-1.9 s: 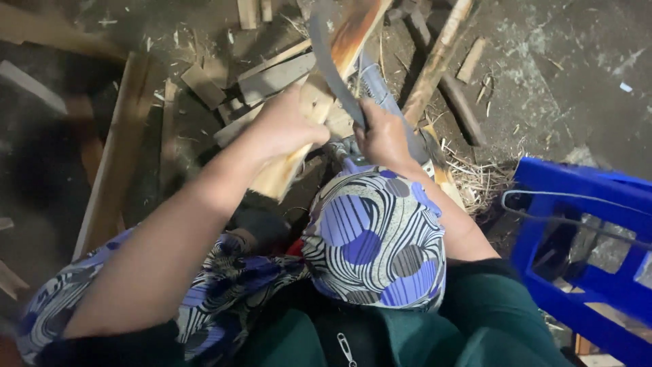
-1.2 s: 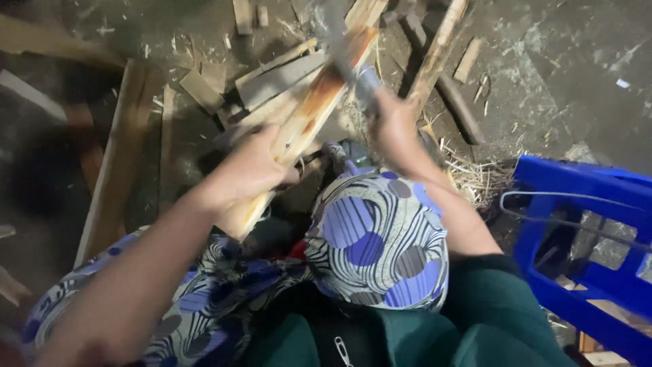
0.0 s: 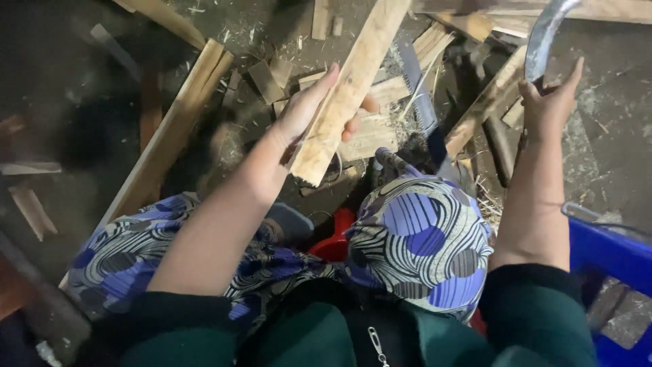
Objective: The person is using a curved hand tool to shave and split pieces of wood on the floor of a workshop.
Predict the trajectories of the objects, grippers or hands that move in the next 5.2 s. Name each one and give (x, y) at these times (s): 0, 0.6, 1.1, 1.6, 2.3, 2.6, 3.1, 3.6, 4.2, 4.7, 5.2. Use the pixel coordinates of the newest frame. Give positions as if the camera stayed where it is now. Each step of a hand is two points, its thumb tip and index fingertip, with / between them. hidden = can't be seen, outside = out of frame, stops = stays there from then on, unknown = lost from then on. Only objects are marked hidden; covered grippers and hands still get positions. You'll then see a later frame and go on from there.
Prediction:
wooden slat with dark orange streak: (351, 87) (367, 86) (376, 68) (351, 35) (411, 68) (418, 90) (415, 75) outside outside hidden hidden
curved billhook with wooden handle: (536, 69) (531, 126) stops
left hand: (332, 68)/(371, 76) (354, 79)/(378, 88) (377, 63)/(390, 66) (375, 78)/(338, 15) (370, 79)/(370, 75) (367, 51)/(370, 60) (319, 98)/(317, 105) (342, 154)/(339, 125) (339, 174)/(331, 143) (305, 184)/(316, 169) (309, 239)/(313, 198)
right hand: (525, 86)/(585, 59) (473, 104)/(469, 106) (327, 242)/(338, 229) (315, 234)/(328, 239) (390, 127)/(456, 78) (446, 87)/(441, 79) (383, 98)/(378, 93) (363, 129)/(371, 112) outside outside (425, 81)/(436, 69)

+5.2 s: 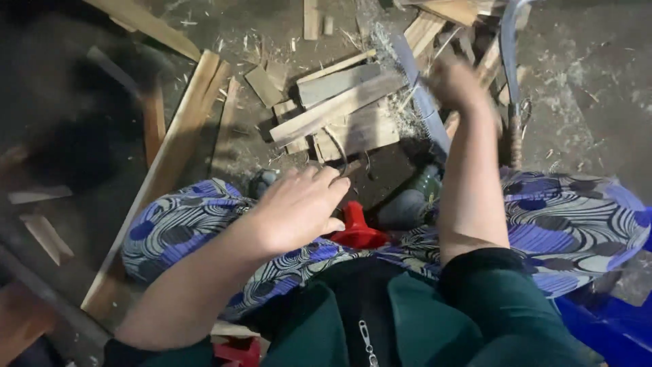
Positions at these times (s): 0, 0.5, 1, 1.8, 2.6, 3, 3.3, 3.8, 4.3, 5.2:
wooden slat with bark edge: (487, 67) (487, 67) (487, 67) (495, 84) (513, 59) (509, 46) (510, 24) (414, 110) (357, 112) (323, 93)
left hand: (336, 221)/(337, 183) (280, 142)/(271, 90) (344, 183)/(341, 139) (328, 184)/(322, 148) (326, 188)/(323, 149) (332, 188)/(330, 149) (363, 164)/(363, 114) (415, 110)/(428, 50) (386, 113)/(382, 72) (323, 97)/(330, 63)
right hand: (427, 72)/(436, 61) (416, 96)/(421, 105) (556, 41)/(563, 32) (459, 126)/(474, 125) (475, 109)/(484, 82) (461, 103)/(491, 82) (467, 93)/(509, 53) (428, 140)/(453, 33) (396, 90)/(372, 83) (502, 70)/(491, 71)

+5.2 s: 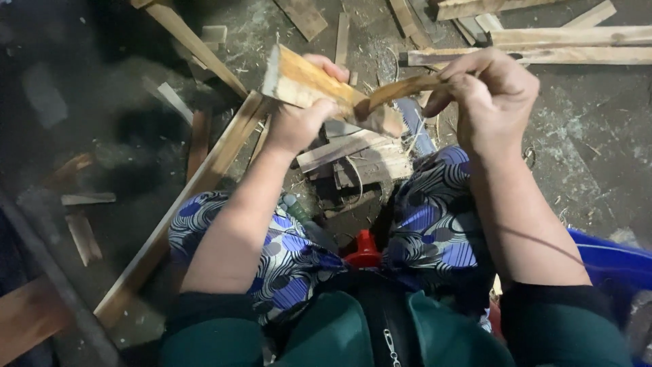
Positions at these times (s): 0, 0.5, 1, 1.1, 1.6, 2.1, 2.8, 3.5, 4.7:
wooden slat with bark edge: (331, 94) (312, 86) (291, 81) (286, 81) (305, 84) (359, 91) (332, 79) (373, 89) (344, 85)
long strip of bark: (410, 86) (445, 81) (285, 48) (281, 46) (381, 42) (543, 57) (595, 118) hidden hidden
left hand: (331, 103)/(336, 75) (293, 89)/(300, 59) (287, 89)/(279, 62) (281, 87)/(285, 76) (287, 88)/(296, 50) (307, 90)/(314, 58) (289, 89)/(279, 64) (344, 82)/(347, 64) (293, 95)/(297, 54)
right hand: (457, 76)/(448, 75) (526, 61)/(522, 68) (348, 124)/(354, 67) (348, 109)/(359, 76) (382, 87)/(394, 70) (614, 1)/outside (633, 92)/(595, 108) (377, 119)/(384, 94) (619, 70)/(617, 84)

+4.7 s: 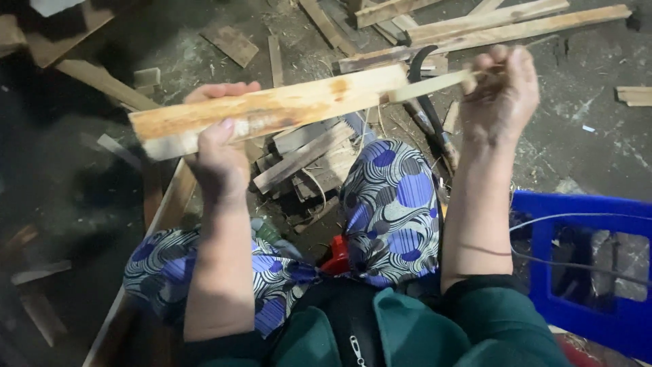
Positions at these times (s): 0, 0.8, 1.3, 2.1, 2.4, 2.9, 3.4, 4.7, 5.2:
curved billhook with wooden handle: (440, 133) (440, 133) (440, 133) (440, 133) (440, 133) (440, 133) (440, 133) (452, 149) (451, 145)
wooden slat with bark edge: (273, 109) (291, 102) (268, 126) (271, 114) (273, 133) (241, 129) (247, 125) (263, 118) (263, 132)
left hand: (226, 128)/(221, 90) (190, 106)/(228, 109) (213, 119)/(234, 115) (243, 121)/(260, 111) (251, 130)/(242, 122) (197, 143)/(179, 114) (181, 135)/(179, 121) (250, 96)/(241, 102) (231, 116)/(221, 114)
right hand: (515, 49)/(516, 61) (403, 116)/(430, 58) (357, 127)/(353, 100) (371, 109)/(372, 108) (358, 115)/(360, 115) (363, 121)/(369, 100) (348, 110)/(353, 109) (440, 179)/(454, 165) (453, 168)/(463, 157)

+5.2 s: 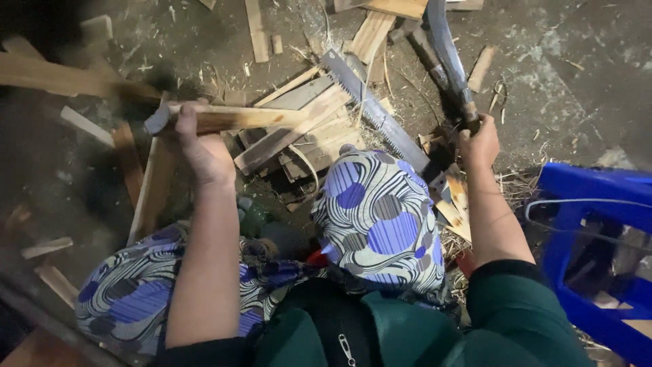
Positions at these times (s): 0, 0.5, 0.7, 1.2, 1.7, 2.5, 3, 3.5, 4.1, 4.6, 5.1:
curved billhook with wooden handle: (466, 102) (404, 118) (436, 129) (353, 112) (330, 89) (333, 141) (329, 145) (329, 146) (330, 148) (327, 141) (330, 135)
wooden slat with bark edge: (229, 118) (260, 124) (257, 118) (247, 133) (256, 128) (258, 131) (264, 142) (265, 136) (267, 141) (273, 144) (278, 140)
left hand: (184, 105)/(175, 99) (238, 117)/(218, 125) (224, 125)/(203, 113) (229, 132)/(208, 129) (239, 134)/(215, 132) (259, 150)/(231, 145) (268, 158)/(243, 154) (268, 156)/(244, 155) (269, 157)/(244, 159) (276, 165)/(252, 161) (280, 160)/(256, 160)
right hand: (466, 131)/(479, 117) (409, 156)/(419, 156) (432, 177)/(431, 171) (353, 146)/(357, 134) (329, 115)/(337, 107) (359, 163)/(360, 151) (363, 158)/(367, 154) (363, 171)/(364, 159) (370, 175)/(378, 173) (353, 154)/(365, 155) (358, 148)/(362, 161)

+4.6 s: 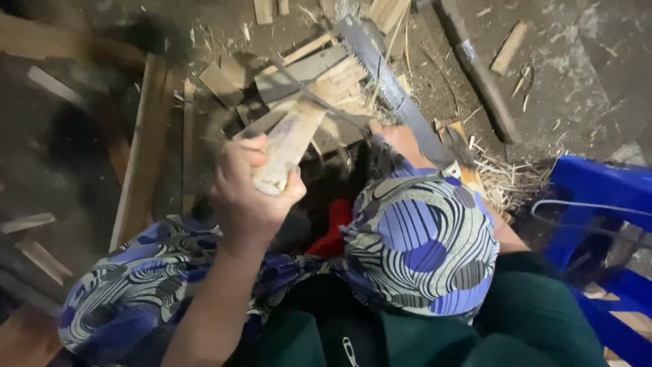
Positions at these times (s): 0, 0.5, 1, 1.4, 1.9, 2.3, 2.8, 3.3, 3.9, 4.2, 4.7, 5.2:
curved billhook with wooden handle: (341, 114) (344, 107) (343, 132) (341, 134) (347, 140) (345, 140) (346, 111) (349, 123) (354, 101) (358, 109) (380, 104) (345, 135)
wooden slat with bark edge: (289, 145) (297, 142) (281, 147) (278, 147) (274, 150) (277, 150) (289, 142) (282, 140) (274, 129) (269, 125) (313, 130) (299, 142)
left hand: (292, 169)/(265, 167) (298, 166)/(271, 169) (286, 164)/(258, 167) (282, 161)/(254, 167) (274, 166)/(243, 172) (279, 163)/(249, 168) (286, 167)/(257, 171) (275, 162)/(244, 170) (249, 146)/(218, 154) (239, 142)/(210, 145) (264, 164)/(236, 154) (305, 175)/(274, 147)
right hand: (370, 132)/(383, 135) (376, 125)/(379, 139) (387, 136)/(384, 137) (390, 161)/(391, 145) (381, 158)/(390, 160) (389, 154)/(404, 162) (378, 141)/(391, 138) (383, 136)/(387, 133) (381, 121)/(384, 118) (381, 127)/(380, 120) (386, 114)/(386, 109) (365, 137)/(363, 124)

